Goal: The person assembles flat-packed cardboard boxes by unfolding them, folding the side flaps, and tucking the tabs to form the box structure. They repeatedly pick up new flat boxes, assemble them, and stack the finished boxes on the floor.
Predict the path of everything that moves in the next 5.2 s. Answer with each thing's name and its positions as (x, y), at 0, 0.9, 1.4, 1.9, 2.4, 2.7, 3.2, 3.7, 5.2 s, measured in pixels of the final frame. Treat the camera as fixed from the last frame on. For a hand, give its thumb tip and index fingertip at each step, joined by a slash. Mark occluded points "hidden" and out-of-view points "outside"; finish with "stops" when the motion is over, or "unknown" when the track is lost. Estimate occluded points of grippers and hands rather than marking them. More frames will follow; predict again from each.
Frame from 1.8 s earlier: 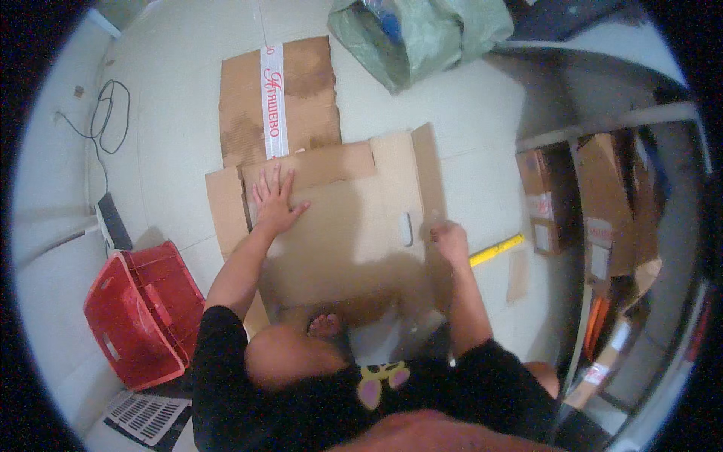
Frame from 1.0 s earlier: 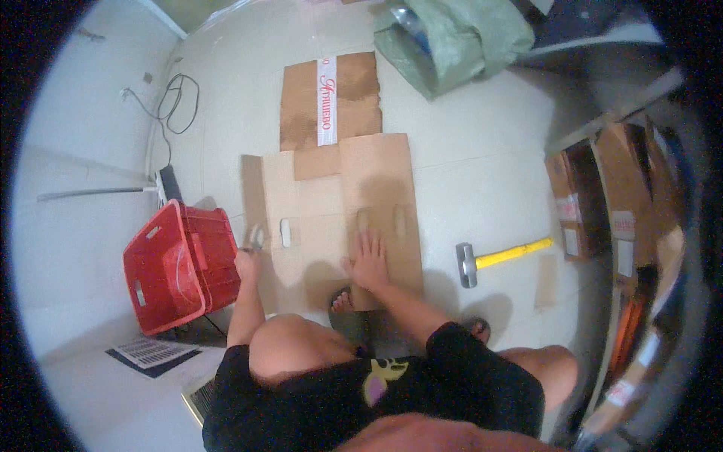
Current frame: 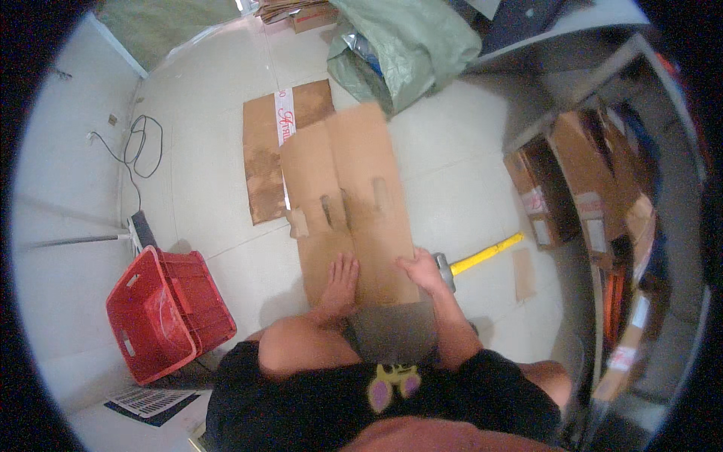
plain cardboard box lid with printed tape: (352, 209) (293, 145) (336, 134) stops
stained cardboard box with white labels: (596, 181) (596, 166) (604, 166) (543, 202) (372, 213) (361, 249) (358, 253) (370, 249) (393, 222)
left hand: (361, 299)/(354, 263) (292, 193)/(309, 209) (369, 205)/(371, 212) (520, 107)/(513, 120) (273, 188)/(273, 180) (277, 239)/(259, 228) (352, 336)/(337, 323) (363, 350)/(360, 347) (300, 336)/(300, 329)
right hand: (394, 259)/(393, 250) (538, 174)/(545, 155) (627, 196)/(640, 217) (484, 343)/(498, 345) (444, 333)/(436, 313) (408, 320)/(407, 315) (400, 323)/(398, 299) (457, 331)/(438, 320) (525, 138)/(506, 136)

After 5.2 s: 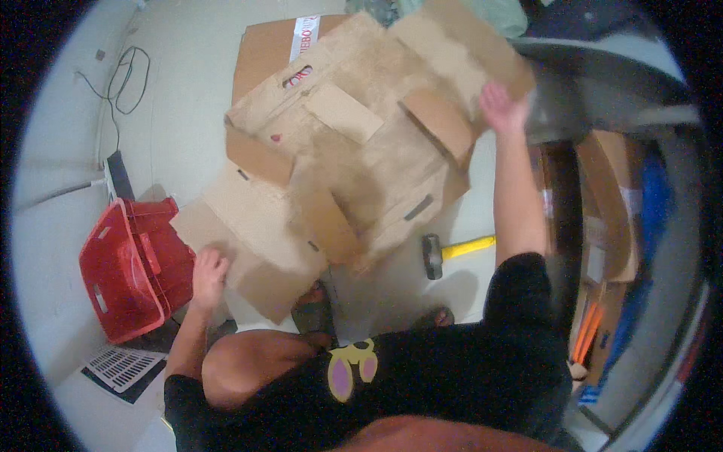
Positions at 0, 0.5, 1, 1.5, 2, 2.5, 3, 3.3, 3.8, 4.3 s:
stained cardboard box with white labels: (350, 158) (338, 174) (346, 175) (333, 163) (325, 162) (317, 176) (352, 187) (335, 199) (323, 204) (335, 214)
left hand: (230, 273)/(230, 265) (308, 294)/(311, 263) (287, 279)/(282, 257) (264, 215)/(226, 196) (256, 252)/(255, 235) (248, 247)/(246, 232) (297, 258)/(289, 239) (271, 270)/(257, 255) (235, 173)/(243, 155) (265, 218)/(265, 189)
right hand: (516, 89)/(495, 84) (442, 181)/(433, 168) (449, 224)/(440, 208) (415, 240)/(413, 236) (400, 211)/(403, 206) (399, 237)/(408, 227) (436, 248)/(442, 235) (410, 248)/(422, 231) (367, 121)/(369, 98) (399, 199)/(393, 179)

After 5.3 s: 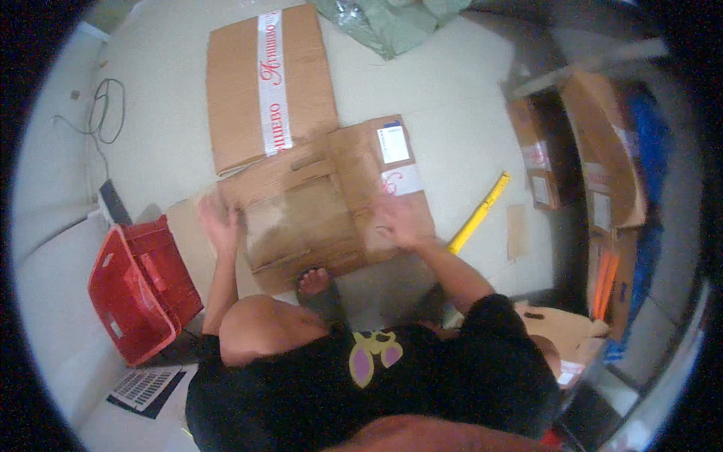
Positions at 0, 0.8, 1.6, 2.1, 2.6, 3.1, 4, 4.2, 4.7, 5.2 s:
stained cardboard box with white labels: (322, 209) (325, 205) (308, 183) (274, 53) (305, 108) (308, 116) (411, 183) stops
cardboard tray lid with handle slots and printed tape: (610, 141) (610, 141) (610, 141) (610, 141) (610, 141) (610, 141) (663, 233) (642, 311) (598, 269) (595, 285)
blue plastic bag: (651, 138) (651, 138) (651, 138) (651, 138) (651, 138) (651, 138) (680, 254) (681, 286) (661, 226) (620, 208)
left hand: (238, 210)/(215, 200) (280, 231)/(273, 218) (217, 191)/(217, 160) (165, 20)/(161, 17) (271, 100)/(248, 89) (319, 133)/(303, 102) (470, 130)/(460, 99) (529, 85)/(503, 97) (520, 173)/(496, 154) (582, 155)/(540, 126)
right hand: (376, 233)/(379, 202) (411, 227)/(417, 208) (440, 236)/(436, 226) (417, 79)/(387, 57) (355, 174)/(344, 159) (417, 187)/(412, 160) (656, 294)/(663, 293) (591, 329)/(599, 324) (613, 275)/(635, 280) (557, 347)/(582, 330)

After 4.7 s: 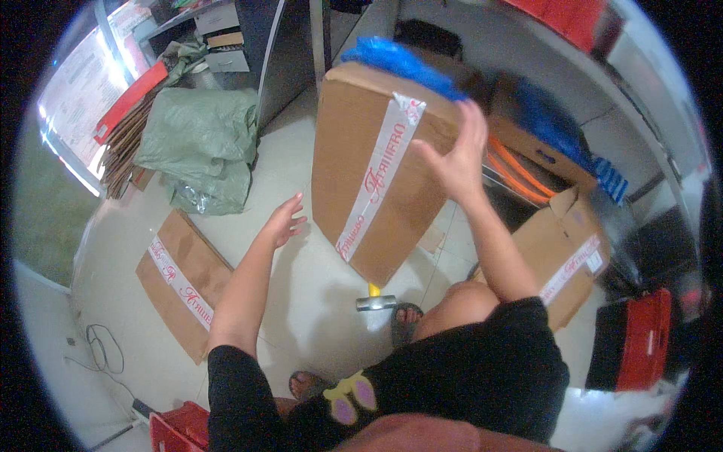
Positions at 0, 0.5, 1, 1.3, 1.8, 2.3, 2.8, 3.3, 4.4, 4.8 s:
cardboard tray lid with handle slots and printed tape: (382, 169) (299, 194) (282, 249) (271, 243) (275, 284) (296, 277) (320, 269) (323, 274) stops
blue plastic bag: (401, 62) (404, 110) stops
left hand: (302, 193)/(297, 198) (219, 163)/(240, 167) (207, 251)/(212, 263) (187, 280)/(188, 272) (184, 297)/(187, 281) (202, 279)/(206, 267) (218, 267)/(206, 260) (302, 335)/(299, 326) (306, 319)/(286, 310) (305, 315)/(284, 307)
right hand: (419, 150)/(449, 119) (370, 271)/(354, 231) (280, 266)/(275, 254) (296, 258)/(298, 251) (317, 244)/(307, 231) (334, 244)/(333, 233) (385, 193)/(389, 196) (367, 258)/(361, 243) (377, 262)/(386, 254) (378, 262)/(385, 256)

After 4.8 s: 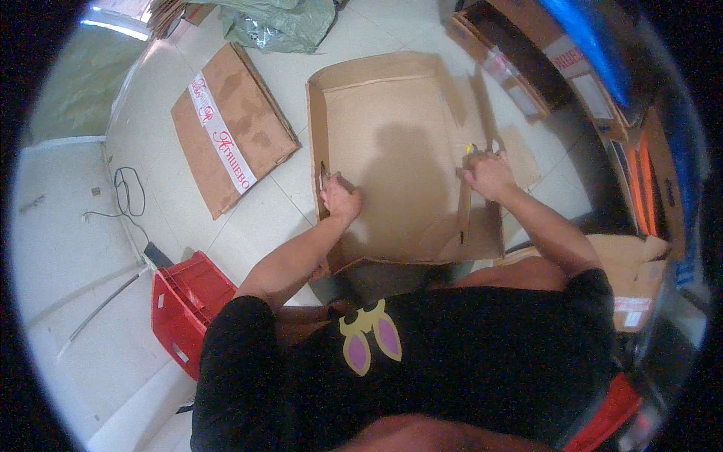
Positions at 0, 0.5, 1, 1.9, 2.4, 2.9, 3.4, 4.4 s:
cardboard tray lid with handle slots and printed tape: (393, 165) (402, 163) (388, 155) (393, 167) (366, 144) (368, 128) (368, 126) (356, 123)
left hand: (356, 192)/(336, 174) (349, 177)/(339, 176) (258, 149)/(258, 148) (361, 257)/(372, 225) (354, 229)/(355, 216) (383, 210)/(378, 185) (386, 198)/(389, 184) (274, 92)/(271, 60)
right hand: (465, 173)/(475, 169) (466, 173)/(477, 175) (454, 208)/(472, 212) (431, 289)/(401, 268) (428, 227)/(403, 220) (473, 207)/(454, 159) (474, 213)/(471, 165) (372, 42)/(369, 25)

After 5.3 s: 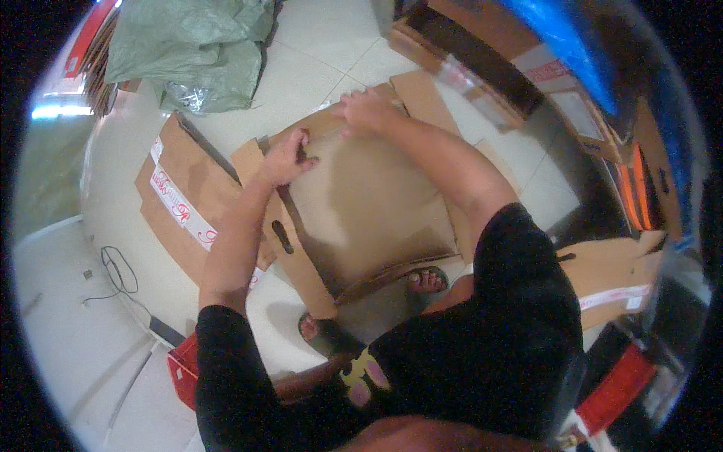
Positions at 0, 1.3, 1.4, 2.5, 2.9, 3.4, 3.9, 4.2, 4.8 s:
cardboard tray lid with handle slots and printed tape: (361, 198) (368, 200) (369, 200) (351, 176) (325, 180) (345, 183) (329, 193) (331, 193) (361, 179)
left hand: (315, 158)/(306, 136) (376, 173)/(340, 135) (375, 170)/(339, 133) (433, 216)/(424, 185) (414, 210)/(413, 189) (345, 135)/(322, 110) (318, 234)/(274, 226) (321, 242)/(275, 236) (346, 216)/(340, 195)
right hand: (352, 138)/(333, 104) (441, 261)/(431, 228) (443, 256)/(434, 222) (457, 187)/(470, 150) (414, 226)/(412, 211) (431, 226)/(430, 202) (412, 256)/(392, 217) (404, 256)/(391, 217) (410, 245)/(398, 211)

